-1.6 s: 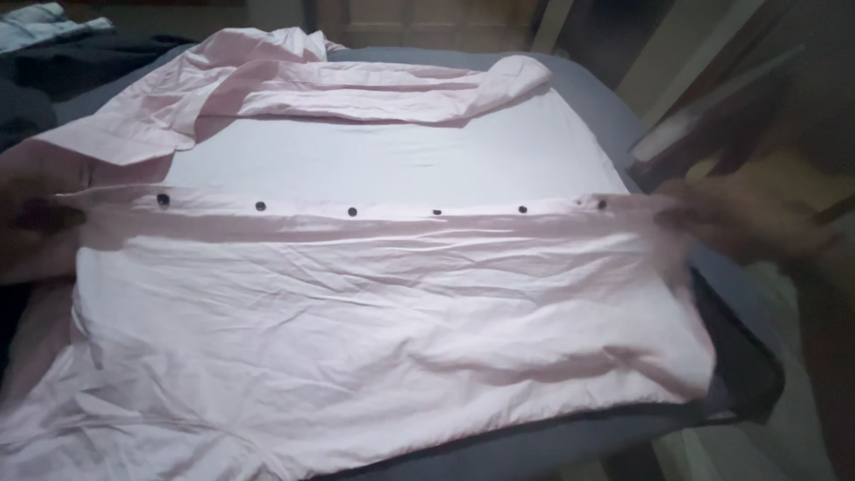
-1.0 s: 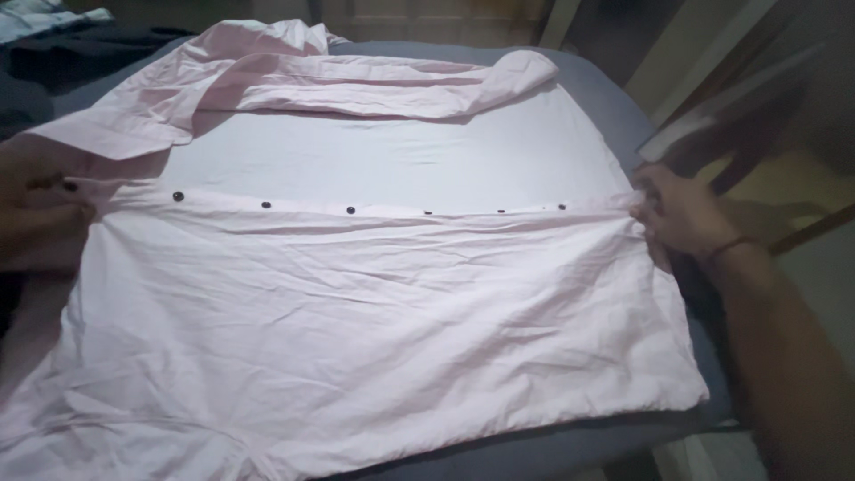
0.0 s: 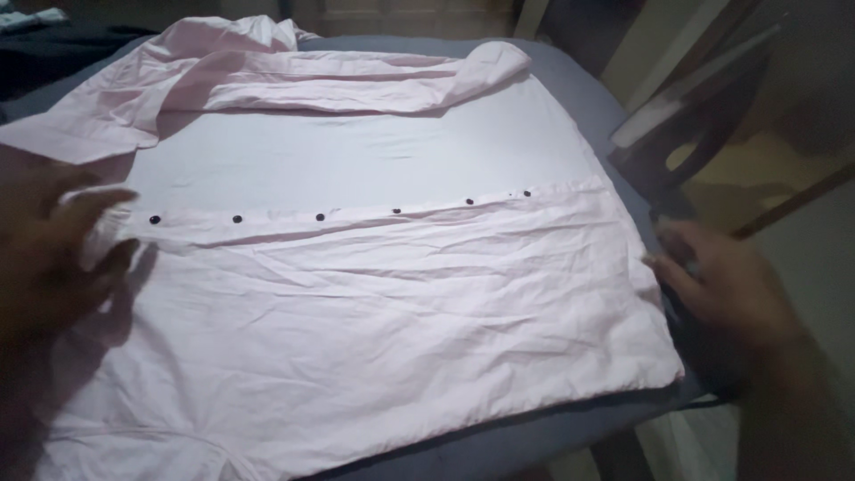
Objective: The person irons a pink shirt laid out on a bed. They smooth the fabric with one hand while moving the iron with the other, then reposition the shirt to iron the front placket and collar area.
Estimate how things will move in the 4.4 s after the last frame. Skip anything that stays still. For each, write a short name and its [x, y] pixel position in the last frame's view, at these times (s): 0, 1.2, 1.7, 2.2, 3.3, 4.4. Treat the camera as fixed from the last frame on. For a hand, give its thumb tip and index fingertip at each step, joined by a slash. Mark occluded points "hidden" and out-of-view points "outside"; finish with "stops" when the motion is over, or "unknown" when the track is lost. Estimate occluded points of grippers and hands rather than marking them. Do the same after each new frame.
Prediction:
pink button-up shirt: [334, 251] [327, 248] [331, 244] [323, 234] [316, 236] [327, 249]
left hand: [130, 242]/[128, 185] [278, 225]/[268, 221] [305, 240]/[305, 217] [384, 328]/[391, 268] [385, 332]/[392, 273] [201, 239]/[196, 215]
right hand: [657, 261]/[675, 235] [688, 394]/[690, 340] [651, 360]/[659, 304] [508, 314]/[507, 296] [504, 316]/[513, 279] [475, 206]/[477, 195]

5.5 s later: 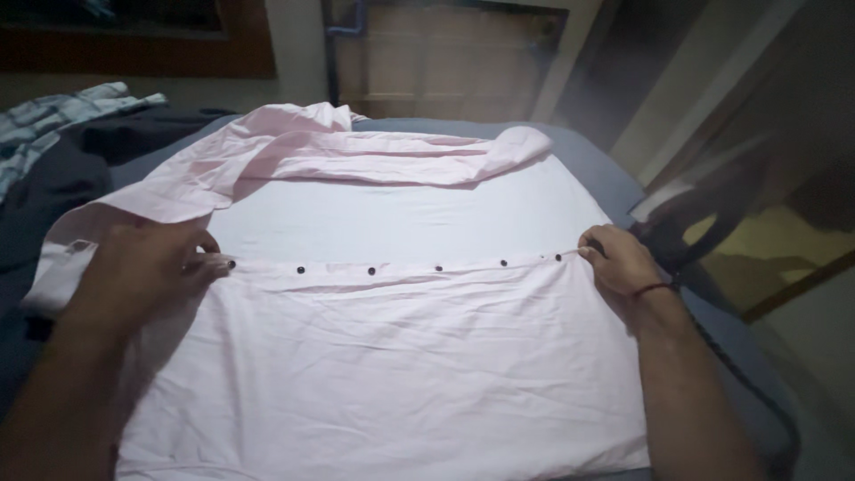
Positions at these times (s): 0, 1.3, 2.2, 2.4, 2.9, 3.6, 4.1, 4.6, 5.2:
pink button-up shirt: [374, 291] [387, 294] [369, 302] [368, 301] [375, 304] [375, 303] [393, 298] [378, 293] [379, 296]
left hand: [227, 273]/[207, 260] [189, 247]/[185, 235] [262, 410]/[262, 380] outside outside outside [377, 315]/[380, 280] [341, 267]/[335, 262] [344, 271]/[336, 260]
right hand: [583, 249]/[585, 247] [647, 274]/[640, 263] [629, 396]/[626, 377] [635, 400]/[633, 378] [701, 459]/[711, 429] outside/[742, 444] [451, 376]/[450, 317] [613, 329]/[626, 290] [415, 390]/[413, 324]

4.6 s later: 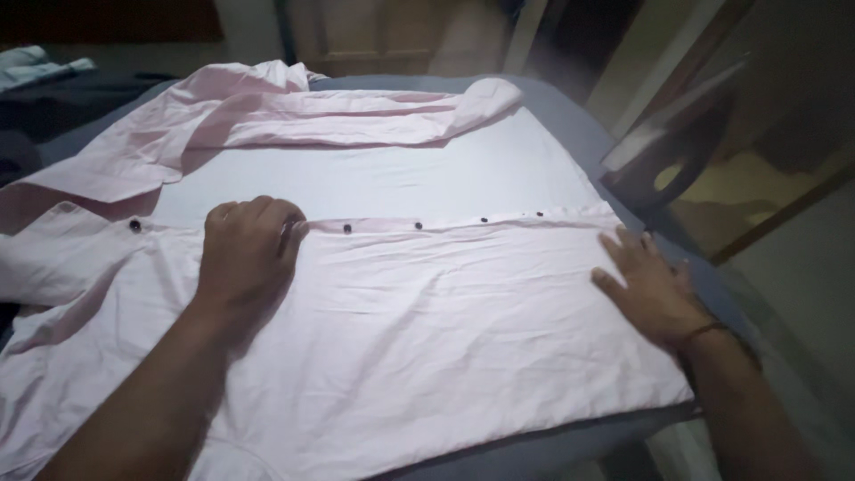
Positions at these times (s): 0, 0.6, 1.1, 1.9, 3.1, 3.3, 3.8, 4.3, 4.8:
left hand: [305, 231]/[300, 227] [309, 236]/[300, 225] [276, 237]/[263, 222] [169, 240]/[170, 233] [107, 239]/[83, 223] [100, 230]/[93, 220] [78, 232]/[60, 197] [38, 288]/outside [8, 258]/outside
right hand: [592, 276]/[604, 236] [393, 352]/[388, 286] [568, 247]/[586, 207] [497, 237]/[500, 181] [403, 248]/[396, 201] [396, 251]/[388, 206] [398, 249]/[394, 205] [391, 255]/[391, 192] [384, 259]/[385, 203]

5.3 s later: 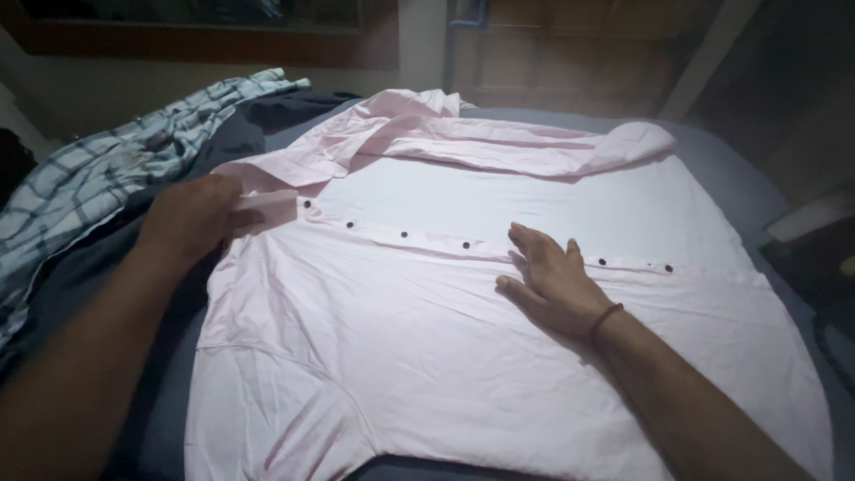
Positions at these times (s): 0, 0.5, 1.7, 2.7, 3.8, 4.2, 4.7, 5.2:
pink button-up shirt: [460, 274] [460, 279] [463, 275] [464, 273] [472, 267] [475, 268] [483, 266] [474, 269]
left hand: [256, 222]/[230, 201] [246, 273]/[168, 228] [325, 396]/[315, 326] [364, 274]/[368, 252] [454, 234]/[446, 231] [467, 249]/[468, 241] [491, 286]/[476, 237] [510, 303]/[494, 246]
right hand: [503, 283]/[519, 229] [495, 317]/[485, 268] [467, 373]/[440, 316] [498, 313]/[494, 262] [564, 258]/[560, 253] [570, 254]/[575, 254] [588, 251]/[584, 243] [608, 258]/[617, 227]

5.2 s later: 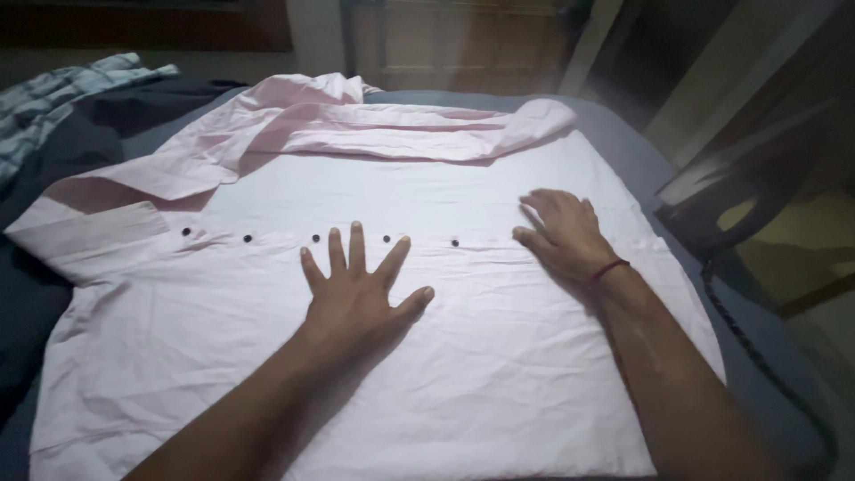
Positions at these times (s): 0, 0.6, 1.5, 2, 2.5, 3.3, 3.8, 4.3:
left hand: [427, 298]/[404, 238] [426, 297]/[401, 236] [165, 239]/[173, 226] [174, 232]/[169, 220] [199, 232]/[184, 232] [234, 230]/[229, 225] [311, 237]/[263, 206] [339, 234]/[313, 203]
right hand: [520, 233]/[525, 201] [527, 224]/[528, 199] [474, 254]/[468, 231] [477, 255]/[471, 231] [476, 256]/[469, 231] [460, 267]/[452, 242] [429, 307]/[415, 267] [435, 295]/[432, 263]

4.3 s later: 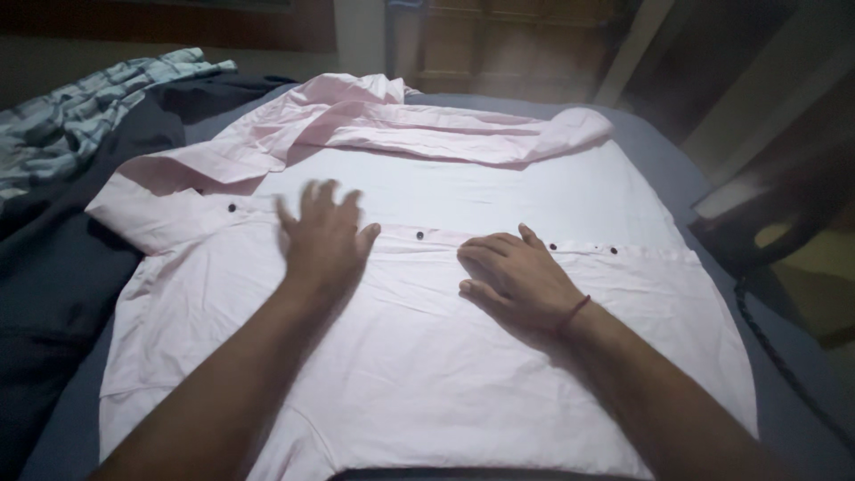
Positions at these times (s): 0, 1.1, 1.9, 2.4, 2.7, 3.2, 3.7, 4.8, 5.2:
left hand: [376, 228]/[354, 197] [397, 233]/[392, 226] [400, 294]/[422, 244] [397, 298]/[423, 242] [398, 298]/[424, 240] [400, 297]/[424, 241] [399, 296]/[425, 240] [397, 299]/[422, 241] [403, 283]/[424, 241]
right hand: [464, 290]/[463, 260] [508, 272]/[507, 261] [486, 267]/[479, 244] [495, 271]/[489, 247] [494, 269]/[486, 249] [496, 272]/[491, 245] [493, 272]/[487, 244] stops

